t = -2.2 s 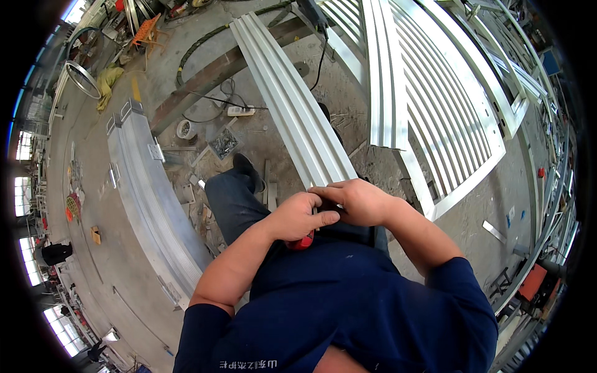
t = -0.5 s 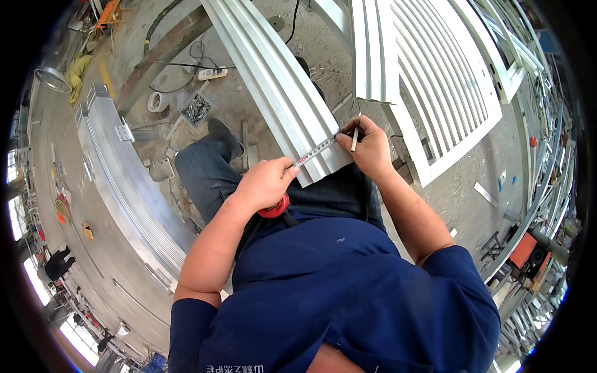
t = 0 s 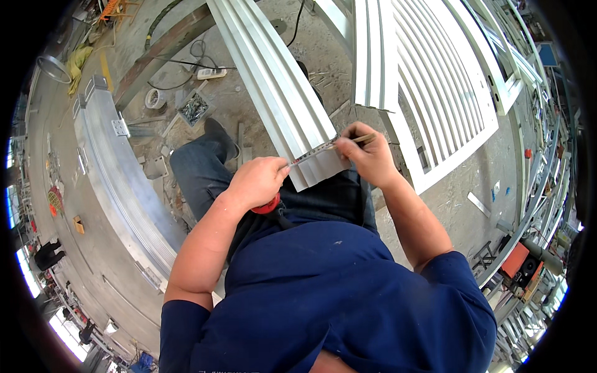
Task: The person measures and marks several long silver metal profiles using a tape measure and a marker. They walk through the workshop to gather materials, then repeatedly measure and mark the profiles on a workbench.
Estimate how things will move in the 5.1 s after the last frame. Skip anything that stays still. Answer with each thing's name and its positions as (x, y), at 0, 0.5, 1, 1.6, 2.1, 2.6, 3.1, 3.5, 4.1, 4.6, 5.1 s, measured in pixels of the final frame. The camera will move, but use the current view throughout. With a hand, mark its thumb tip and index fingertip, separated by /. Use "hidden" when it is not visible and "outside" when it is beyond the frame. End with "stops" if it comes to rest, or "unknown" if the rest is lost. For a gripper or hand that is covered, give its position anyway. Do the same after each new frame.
long ribbed silver metal profile: (275, 84) (277, 87) (278, 89) (279, 90) (278, 89) (268, 67) (298, 82) (277, 142) (202, 198) stops
red tape measure: (266, 204) (267, 205) (268, 206) (267, 206) (268, 205) (263, 160) (265, 127) (204, 173) (204, 250) (178, 239) (183, 250)
wooden marking pencil: (360, 139) (346, 146) (346, 147) (347, 147) (360, 145) hidden hidden hidden (328, 134) (190, 149) (155, 163)
left hand: (288, 170)/(280, 174) (287, 170)/(278, 175) (288, 171)/(279, 175) (288, 171)/(278, 175) (288, 169)/(277, 174) (264, 123)/(268, 134) (252, 90)/(260, 99) (190, 140)/(199, 145) (189, 215)/(199, 222) (166, 216)/(171, 222) (169, 224)/(172, 231)
right hand: (342, 139)/(339, 144) (335, 152)/(333, 151) (333, 154)/(332, 151) (334, 154)/(333, 151) (348, 145)/(343, 145) (303, 92)/(317, 95) (395, 139)/(398, 134) (404, 183)/(405, 165) (323, 146)/(317, 135) (185, 157)/(185, 158) (151, 175)/(154, 178)

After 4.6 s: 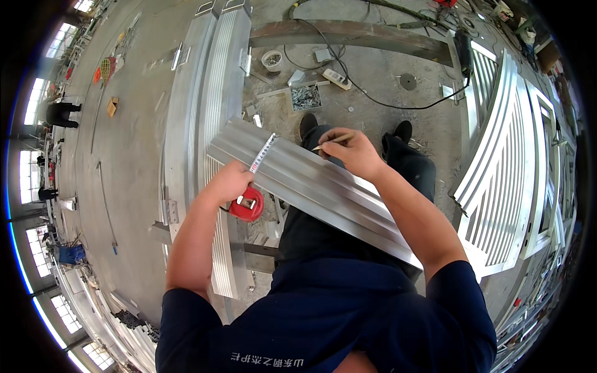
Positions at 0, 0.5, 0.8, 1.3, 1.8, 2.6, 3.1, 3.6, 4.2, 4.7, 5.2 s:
long ribbed silver metal profile: (312, 188) (312, 188) (312, 188) (312, 188) (312, 188) (312, 188) (312, 188) (341, 168) (364, 180) (364, 173) (364, 173)
red tape measure: (246, 204) (246, 217) (246, 219) (247, 219) (246, 218) (246, 219) (230, 210) (261, 198) (252, 209) (364, 213) (401, 139)
wooden marking pencil: (333, 142) (282, 123) (290, 131) (287, 141) (286, 142) (287, 142) (370, 140) (401, 217) (420, 226) (407, 175) (386, 118)
left hand: (251, 176)/(249, 183) (250, 185)/(245, 192) (251, 185)/(245, 194) (252, 186)/(246, 194) (252, 185)/(245, 194) (252, 185)/(245, 194) (233, 177)/(234, 191) (247, 158)/(256, 171) (231, 169)/(246, 185) (354, 174)/(370, 171) (284, 129)/(281, 122)
right hand: (326, 145)/(321, 144) (271, 131)/(270, 135) (279, 139)/(278, 143) (278, 151)/(276, 150) (279, 151)/(276, 152) (280, 150)/(277, 152) (355, 145)/(355, 141) (395, 234)/(402, 201) (410, 230)/(415, 209) (354, 194)/(347, 179) (379, 126)/(381, 125)

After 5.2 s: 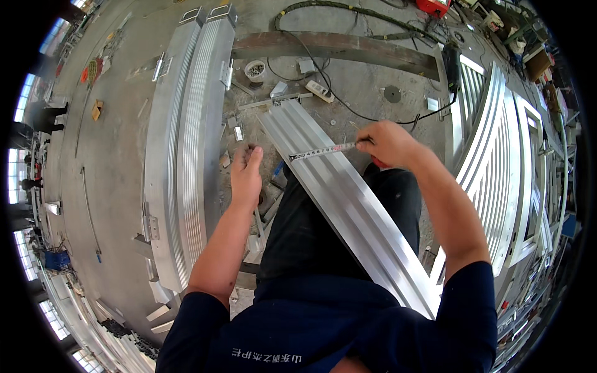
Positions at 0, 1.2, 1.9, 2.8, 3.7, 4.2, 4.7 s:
red tape measure: (381, 160) (339, 146) hidden hidden hidden hidden hidden
wooden marking pencil: (366, 140) (348, 119) (332, 146) stops
left hand: (262, 151)/(260, 143) (297, 164)/(306, 153) (300, 162)/(308, 149) (300, 160)/(296, 161) stops
right hand: (359, 148)/(361, 146) (336, 124)/(332, 120) (322, 152)/(319, 152) (324, 152)/(321, 153) (322, 152)/(321, 151) stops

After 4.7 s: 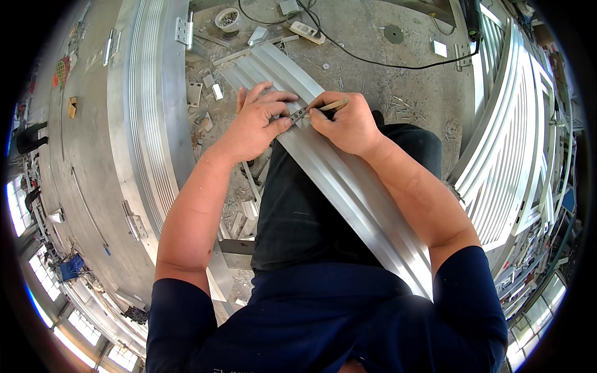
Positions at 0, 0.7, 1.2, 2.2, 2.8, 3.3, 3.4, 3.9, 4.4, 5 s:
long ribbed silver metal profile: (338, 164) (343, 163) (358, 181) (402, 102) (379, 109) (376, 119) (377, 121) (378, 124) (380, 130) (379, 130)
red tape measure: hidden (345, 102) (415, 147) (498, 252) (473, 253) (452, 243) (450, 236) (446, 210) (432, 197) (433, 194)
wooden marking pencil: (328, 106) (348, 100) (416, 123) (515, 255) (493, 250) (453, 220) (449, 212) (444, 189) (453, 187) (421, 222)
right hand: (312, 115)/(314, 113) (336, 118)/(331, 99) (407, 123)/(409, 119) (516, 240)/(512, 238) (489, 236)/(484, 237) (445, 227)/(444, 221) (441, 221)/(440, 215) (435, 198)/(434, 193) (446, 187)/(444, 170) (407, 222)/(404, 216)

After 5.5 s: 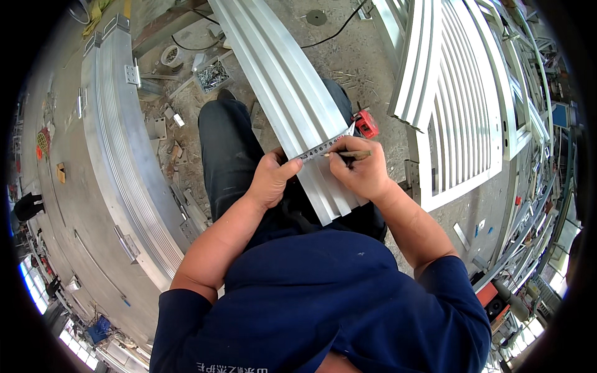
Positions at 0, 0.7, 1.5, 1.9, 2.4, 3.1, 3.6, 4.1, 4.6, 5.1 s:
long ribbed silver metal profile: (287, 89) (288, 89) (285, 87) (284, 86) (282, 89) (276, 77) (277, 74) (274, 69) (259, 79) (209, 91)
long ribbed silver metal profile: (420, 51) (420, 51) (420, 51) (420, 51) (420, 51) (420, 51) (420, 51) (420, 51) (420, 51) (427, 32)
red tape measure: (365, 124) (365, 124) (364, 121) (362, 122) (428, 134) (453, 154) (452, 161) stops
wooden marking pencil: (350, 154) (350, 155) (386, 148) (369, 124) (438, 135) (462, 153) (397, 160) (409, 124) (418, 93) (424, 67)
left hand: (299, 159)/(300, 150) (301, 159)/(301, 150) (301, 160)/(302, 149) (300, 159)/(302, 148) (278, 143)/(295, 142) (283, 117)/(292, 117) (290, 117)/(298, 115) (293, 108)/(301, 107) (200, 75)/(220, 62) (91, 177)/(96, 151)
right hand: (332, 158)/(334, 154) (332, 158)/(334, 154) (359, 140)/(355, 141) (364, 137)/(357, 111) (423, 146)/(433, 117) (447, 146)/(457, 144) (383, 155)/(390, 146) (344, 159)/(361, 139) (405, 177)/(410, 136) (402, 65)/(435, 67)

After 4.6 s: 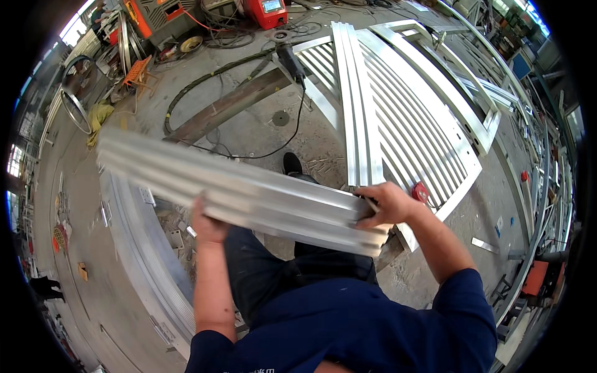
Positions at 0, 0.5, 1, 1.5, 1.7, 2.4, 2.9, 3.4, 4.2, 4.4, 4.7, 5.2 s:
long ribbed silver metal profile: (241, 193) (211, 206) (221, 182) (259, 167) (256, 171) (245, 178) stops
long ribbed silver metal profile: (357, 98) (355, 100) (366, 99) (414, 129) (411, 141) (254, 246) (238, 232) (255, 224) (230, 284) (227, 259) (234, 237) (220, 212)
wooden marking pencil: (365, 156) (364, 131) hidden hidden hidden (349, 231) (329, 188) (323, 186) (301, 248) (299, 225) (300, 202) (302, 170)
left hand: (202, 196)/(213, 184) (131, 269)/(133, 250) (162, 226)/(167, 214) (215, 189)/(219, 183) (221, 190)/(225, 184) (156, 253)/(166, 232) (180, 260)/(181, 242) (190, 262)/(192, 246) (174, 262)/(177, 262) (171, 267)/(175, 244) (162, 267)/(171, 247) (178, 246)/(187, 243)
right hand: (363, 227)/(358, 196) (346, 140)/(374, 125) (367, 125)/(378, 125) (427, 176)/(417, 162) (426, 201)/(419, 174) (364, 261)/(335, 223) (346, 225)/(322, 189) (341, 222)/(317, 188) (327, 287)/(291, 246) (320, 278)/(295, 231) (332, 245)/(309, 200) (320, 209)/(293, 172)

